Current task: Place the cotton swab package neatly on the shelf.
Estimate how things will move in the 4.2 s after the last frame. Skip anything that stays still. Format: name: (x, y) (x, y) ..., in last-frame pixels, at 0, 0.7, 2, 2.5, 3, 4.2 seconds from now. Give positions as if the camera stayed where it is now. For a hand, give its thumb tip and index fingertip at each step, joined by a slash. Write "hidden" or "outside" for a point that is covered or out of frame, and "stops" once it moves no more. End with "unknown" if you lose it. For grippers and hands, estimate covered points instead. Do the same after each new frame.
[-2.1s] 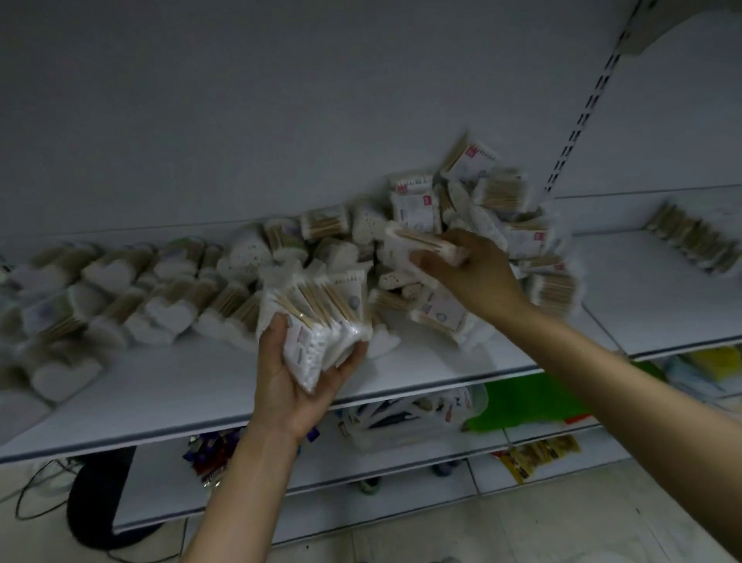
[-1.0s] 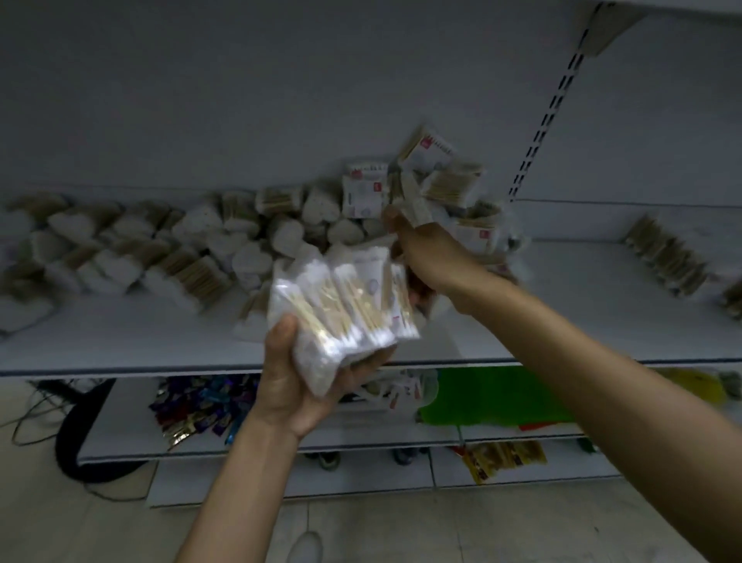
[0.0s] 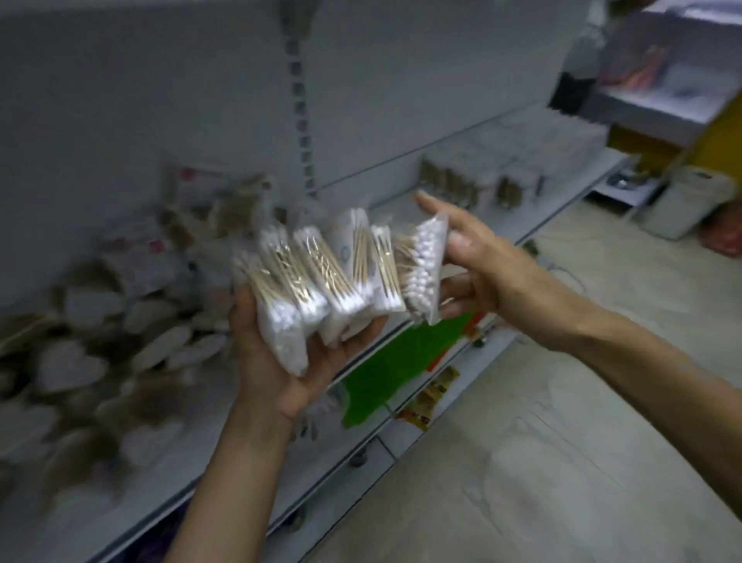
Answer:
bunch of cotton swab packs: (299, 290) (504, 252) (580, 188) (578, 217) (548, 229) (575, 203)
cotton swab pack with red logo: (361, 261) (513, 235) (568, 173) (563, 198) (538, 209) (525, 145)
cotton swab pack with red logo: (387, 273) (522, 234) (566, 176) (543, 151) (501, 200) (499, 201)
cotton swab pack with red logo: (424, 267) (603, 198) (522, 192) stops
left hand: (271, 296)/(346, 274) (482, 247)/(493, 225) (576, 182)/(547, 175) (592, 204)/(526, 213) (552, 221)/(506, 220) (581, 193)/(530, 200)
right hand: (435, 232)/(409, 192) (619, 193)/(625, 182) (548, 144)/(538, 161) (552, 137)/(541, 129) (508, 178)/(493, 178) (533, 135)/(532, 126)

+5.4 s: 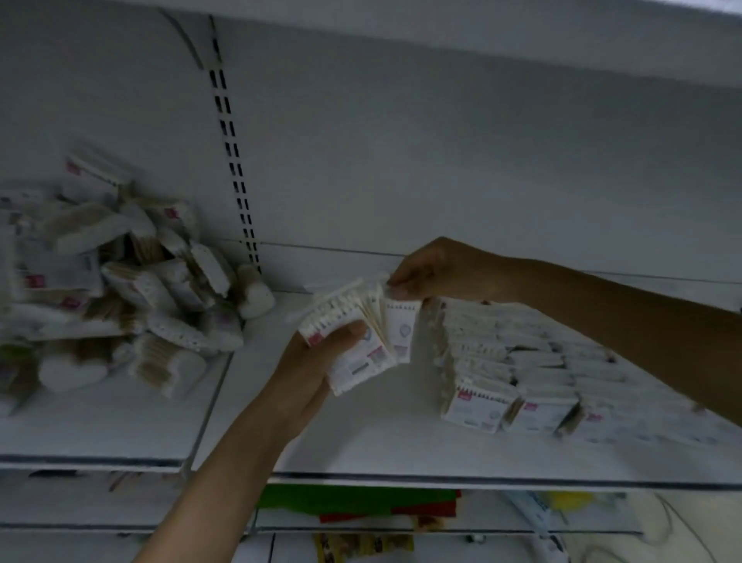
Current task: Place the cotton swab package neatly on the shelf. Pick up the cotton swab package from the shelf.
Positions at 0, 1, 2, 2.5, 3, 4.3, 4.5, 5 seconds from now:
bunch of cotton swab packs: (354, 334) (355, 350) (408, 313) (400, 294) hidden hidden hidden hidden
left hand: (377, 344)/(371, 308) (374, 343)/(372, 320) (382, 354)/(344, 305) (325, 360)/(275, 293) outside outside outside outside
right hand: (395, 297)/(387, 294) (384, 319)/(368, 297) (412, 305)/(416, 288) (378, 308)/(376, 254) (122, 416)/(126, 298) outside outside outside

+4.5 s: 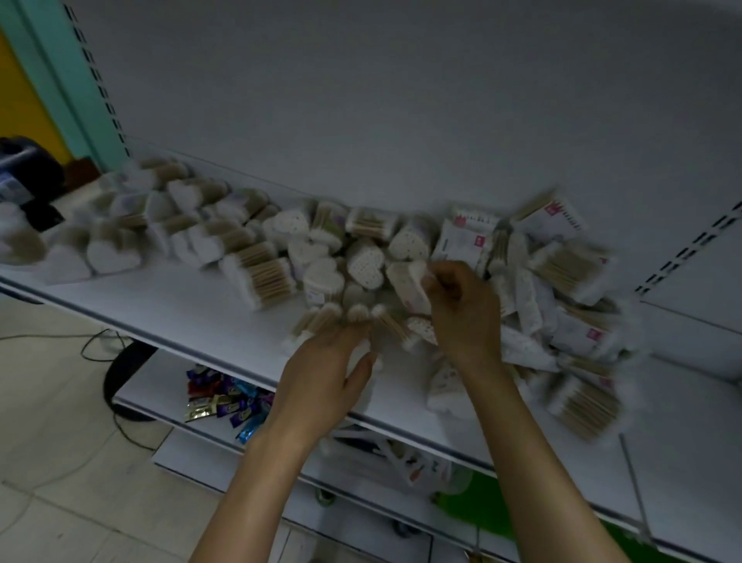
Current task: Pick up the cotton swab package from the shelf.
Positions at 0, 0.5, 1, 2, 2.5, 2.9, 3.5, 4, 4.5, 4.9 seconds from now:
bunch of cotton swab packs: hidden (338, 301) (313, 291) (396, 314) (365, 331) (355, 339) (327, 345) (365, 344) (392, 334) (365, 330)
cotton swab pack with red logo: hidden hidden hidden hidden (441, 330) (386, 329) hidden hidden hidden hidden
cotton swab pack with red logo: hidden hidden hidden hidden hidden hidden (412, 301) (418, 343) (430, 322) (400, 316)
left hand: (376, 352)/(376, 325) (357, 302)/(338, 258) (306, 279)/(282, 254) (399, 299)/(381, 279) (387, 327)/(374, 301) (377, 325)/(371, 309) (326, 332)/(348, 305) (367, 332)/(386, 304) (381, 315)/(403, 293) (344, 305)/(382, 288)
right hand: (432, 275)/(425, 273) (410, 288)/(403, 304) (388, 338)/(398, 318) (419, 311)/(404, 285) (442, 288)/(455, 310) (437, 254)/(411, 283) (444, 290)/(436, 302) (400, 366)/(407, 345) (463, 323)/(446, 317) (476, 311)/(497, 322)

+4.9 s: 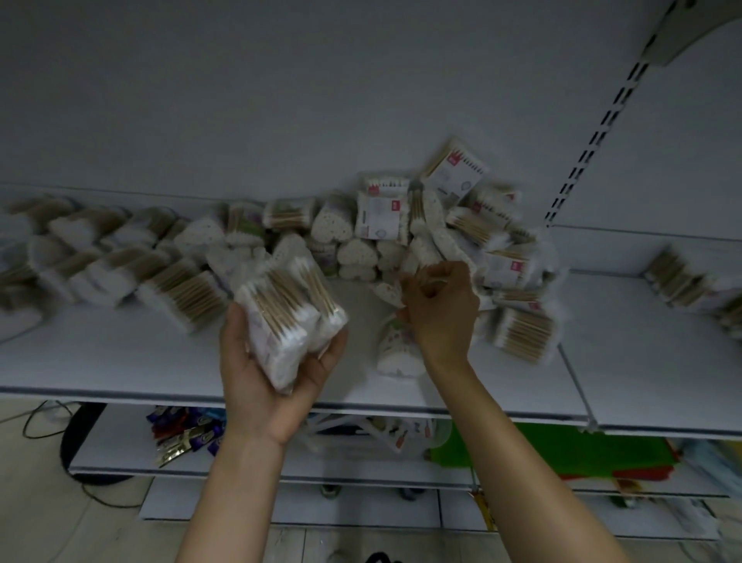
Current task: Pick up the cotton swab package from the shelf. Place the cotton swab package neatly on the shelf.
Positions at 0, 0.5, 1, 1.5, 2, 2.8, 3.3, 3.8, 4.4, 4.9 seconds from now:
bunch of cotton swab packs: (288, 319) (301, 326) (337, 319) (361, 315) (379, 326) (377, 332) (305, 334) (301, 337) (279, 326) (311, 330)
cotton swab pack with red logo: (319, 296) (334, 299) hidden hidden hidden hidden hidden hidden hidden hidden
cotton swab pack with red logo: (420, 258) (396, 258) (374, 281) (400, 280) (419, 324) (418, 358) (346, 311) (341, 310) hidden hidden
cotton swab pack with red logo: hidden hidden hidden hidden hidden (470, 262) (444, 256) (408, 272) (332, 286) (359, 301)
cotton swab pack with red logo: hidden hidden hidden hidden hidden hidden hidden hidden (435, 276) (416, 325)
left hand: (254, 300)/(298, 274) (271, 311)/(307, 277) (338, 304)/(365, 284) (381, 290)/(386, 275) (363, 305)/(400, 283) (349, 298)/(408, 297) (270, 323)/(311, 303) (262, 326)/(297, 315) (237, 324)/(279, 320) (297, 314)/(344, 307)
right hand: (406, 273)/(425, 278) (406, 267)/(404, 269) (379, 268)/(376, 254) (387, 270)/(379, 263) (433, 242)/(380, 224) (401, 272)/(372, 272) (435, 272)/(450, 265) (411, 299)/(412, 268) (345, 293)/(341, 305) (396, 313)/(403, 273)

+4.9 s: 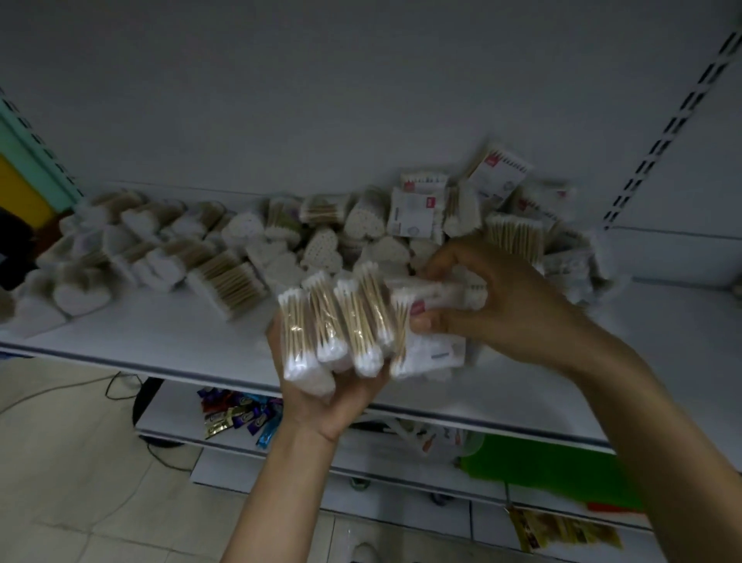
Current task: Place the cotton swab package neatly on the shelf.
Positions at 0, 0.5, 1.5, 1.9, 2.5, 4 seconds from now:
bunch of cotton swab packs: (330, 327) (560, 351) outside outside outside outside
cotton swab pack with red logo: (376, 302) (615, 317) outside outside outside hidden
cotton swab pack with red logo: (427, 331) (717, 323) outside outside hidden hidden
left hand: (318, 311)/(363, 306) (453, 312)/(524, 308) outside outside outside outside
right hand: (408, 317)/(419, 276) (667, 293)/(688, 280) outside outside outside outside

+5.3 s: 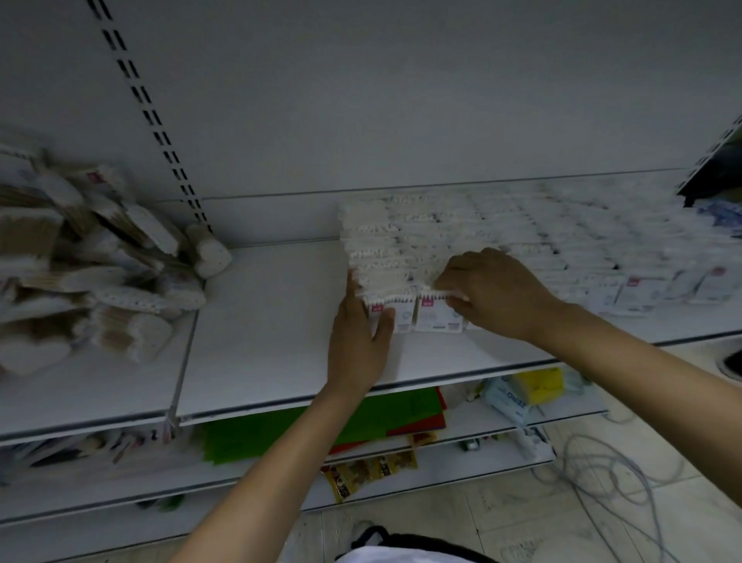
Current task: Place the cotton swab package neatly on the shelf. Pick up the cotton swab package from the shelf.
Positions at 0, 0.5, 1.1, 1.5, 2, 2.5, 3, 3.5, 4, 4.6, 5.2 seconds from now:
left hand: (389, 306)/(359, 268) (340, 284)/(284, 235) outside outside outside outside outside outside outside outside outside
right hand: (453, 300)/(448, 293) (378, 289)/(376, 227) (38, 351)/(42, 267) outside outside outside outside outside outside outside outside

